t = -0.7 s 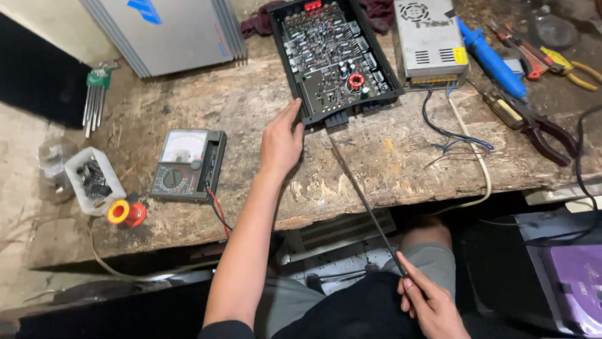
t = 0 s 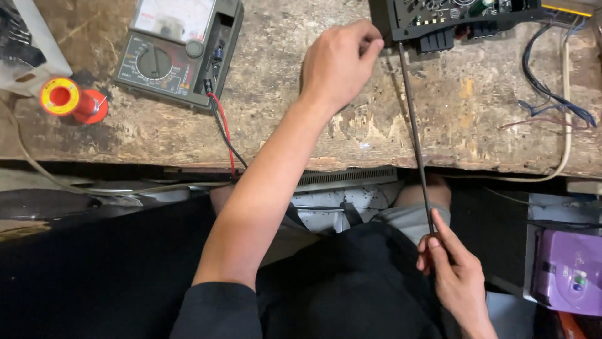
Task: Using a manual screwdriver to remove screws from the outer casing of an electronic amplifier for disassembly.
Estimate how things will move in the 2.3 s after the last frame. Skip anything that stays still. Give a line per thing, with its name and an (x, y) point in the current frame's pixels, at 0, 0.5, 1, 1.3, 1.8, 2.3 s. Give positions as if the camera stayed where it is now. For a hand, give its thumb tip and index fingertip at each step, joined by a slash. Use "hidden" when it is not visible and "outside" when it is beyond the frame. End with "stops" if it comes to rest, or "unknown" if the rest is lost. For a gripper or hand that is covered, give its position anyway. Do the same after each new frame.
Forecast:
long screwdriver with red and black handle: (423, 184) (419, 183) (415, 190) (420, 190) (422, 180) (417, 169)
left hand: (378, 41)/(379, 41) (377, 45)/(382, 48) (375, 42)/(381, 43) (380, 42)/(384, 41) (386, 39)/(388, 35) (390, 37)/(389, 33)
right hand: (432, 242)/(434, 211) (423, 235)/(429, 213) (425, 222)/(410, 232) (429, 213)/(415, 236) (426, 195)/(416, 203) (421, 178)/(412, 187)

